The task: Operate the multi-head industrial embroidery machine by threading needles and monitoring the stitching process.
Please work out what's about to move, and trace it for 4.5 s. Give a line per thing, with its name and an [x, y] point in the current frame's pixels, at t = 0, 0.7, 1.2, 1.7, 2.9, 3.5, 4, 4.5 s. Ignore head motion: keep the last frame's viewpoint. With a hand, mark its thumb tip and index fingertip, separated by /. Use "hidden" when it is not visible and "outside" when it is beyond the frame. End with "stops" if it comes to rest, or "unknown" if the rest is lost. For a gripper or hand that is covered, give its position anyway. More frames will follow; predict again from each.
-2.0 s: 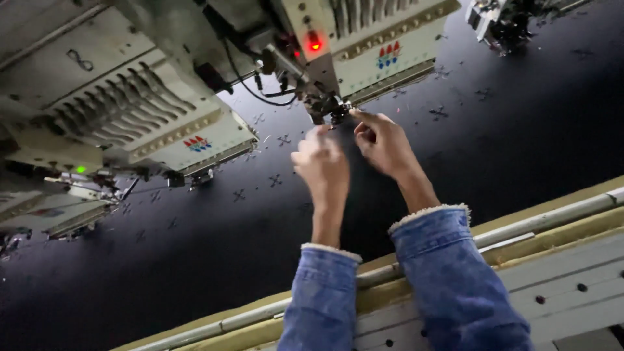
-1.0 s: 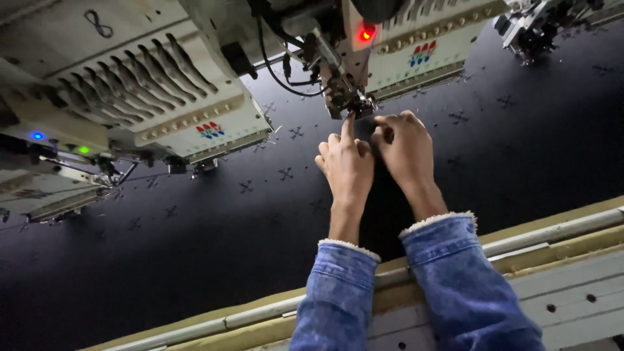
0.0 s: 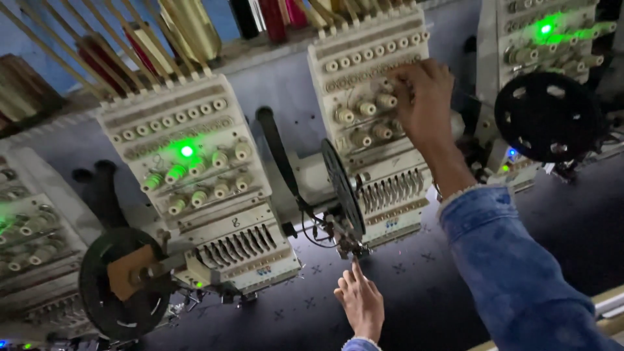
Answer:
left hand: [365, 280]/[354, 258] [359, 276]/[349, 254] [351, 271]/[341, 255] [351, 294]/[345, 275] [345, 288]/[340, 271] [349, 285]/[344, 276] [349, 284]/[345, 277] [344, 279]/[341, 276]
right hand: [398, 78]/[391, 78] [387, 81]/[383, 84] [402, 210]/[401, 211] [359, 287]/[354, 271] [348, 280]/[342, 271] [346, 271]/[349, 269] [333, 262]/[345, 270] [361, 281]/[362, 276]

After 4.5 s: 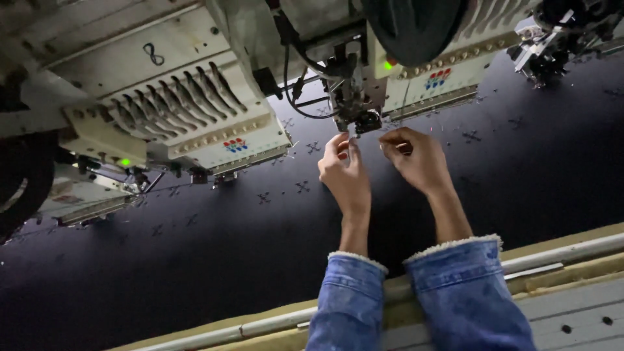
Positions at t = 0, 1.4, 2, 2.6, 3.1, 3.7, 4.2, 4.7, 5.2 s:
black sequin reel: [414, 21] [414, 21] [414, 21] [414, 21] [414, 21] hidden hidden hidden outside
thin dark sequin strip: [402, 115] [353, 137] [349, 135] [328, 152] [358, 139] [461, 93] [435, 122] [423, 137] [417, 172]
left hand: [352, 141]/[347, 137] [342, 137]/[340, 134] [340, 135]/[337, 136] [313, 154]/[314, 153] [303, 156]/[312, 140] unknown
right hand: [382, 146]/[383, 137] [359, 144]/[359, 150] [370, 143]/[381, 124] [366, 147]/[367, 131] [490, 89]/[481, 89] [518, 118]/[468, 121] [461, 137]/[431, 143] [453, 147]/[429, 151] [445, 169]/[421, 153]

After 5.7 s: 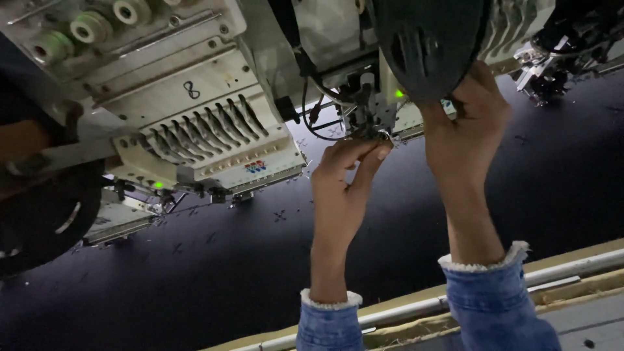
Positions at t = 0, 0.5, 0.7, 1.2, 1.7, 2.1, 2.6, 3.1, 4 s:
black sequin reel: [429, 37] [424, 52] [418, 52] stops
thin dark sequin strip: [386, 139] [380, 149] [390, 153] [410, 162] [425, 168] [389, 173] [362, 174] [371, 177] [366, 169]
left hand: [385, 152]/[391, 144] [374, 163]/[377, 150] [371, 188]/[368, 180] [362, 182]/[358, 155] [358, 185]/[360, 166] [397, 235]/[394, 221] [354, 164]/[354, 163] [368, 173]/[365, 172] [345, 158]/[348, 160]
right hand: [413, 80]/[419, 77] [414, 81]/[425, 80] [392, 155]/[385, 145] [388, 176]/[383, 144] [382, 170]/[380, 167] [401, 168]/[388, 167] [372, 167]/[364, 178] [373, 180]/[372, 177] [375, 163]/[377, 163]

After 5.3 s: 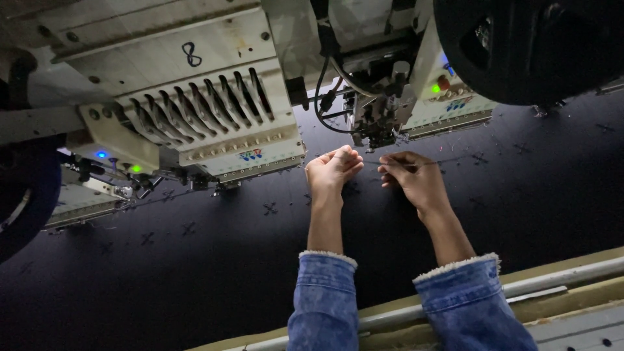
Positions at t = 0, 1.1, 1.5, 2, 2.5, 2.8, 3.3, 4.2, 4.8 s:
right hand: [383, 161]/[384, 158] [383, 163]/[384, 159] [382, 162]/[383, 159] [376, 162]/[379, 159] [365, 157]/[373, 154] [362, 157]/[371, 154] [363, 163]/[364, 153] [366, 164]/[368, 156] [372, 160]/[372, 150]

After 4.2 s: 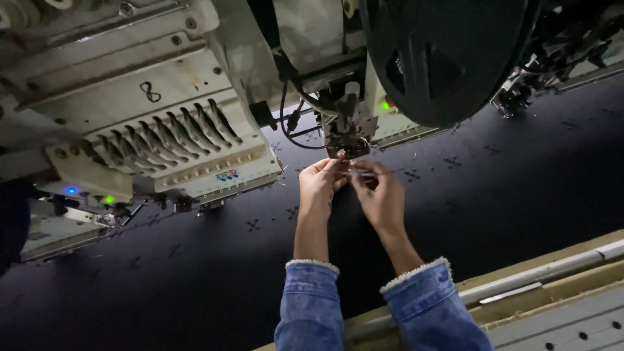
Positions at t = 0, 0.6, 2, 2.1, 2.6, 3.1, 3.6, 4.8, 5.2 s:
thin dark sequin strip: [357, 172] [355, 173] [351, 160] [352, 159] [364, 160] hidden hidden hidden hidden
left hand: [343, 156]/[345, 158] [344, 156]/[346, 158] [348, 159]/[351, 163] [349, 160]/[352, 163] [346, 162]/[348, 167] [428, 205]/[418, 183] outside outside outside
right hand: [352, 173]/[354, 164] [358, 169]/[357, 158] [374, 171]/[373, 149] [374, 171]/[376, 147] [382, 169]/[381, 163] [422, 238]/[419, 203] outside outside outside

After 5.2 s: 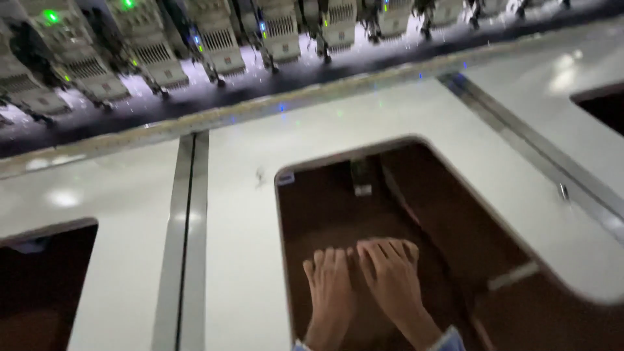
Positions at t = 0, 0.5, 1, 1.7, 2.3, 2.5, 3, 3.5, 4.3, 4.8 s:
left hand: [334, 277]/[348, 262] [323, 297]/[319, 266] [260, 342]/[250, 306] outside outside outside [56, 286]/[15, 265] [62, 234]/[45, 222] outside/[116, 341] [191, 346]/[180, 331]
right hand: [358, 253]/[359, 250] [329, 292]/[331, 264] [261, 337]/[264, 305] outside/[149, 340] outside outside [107, 298]/[100, 280] [98, 248]/[69, 236] [201, 322]/[180, 302] outside/[191, 331]

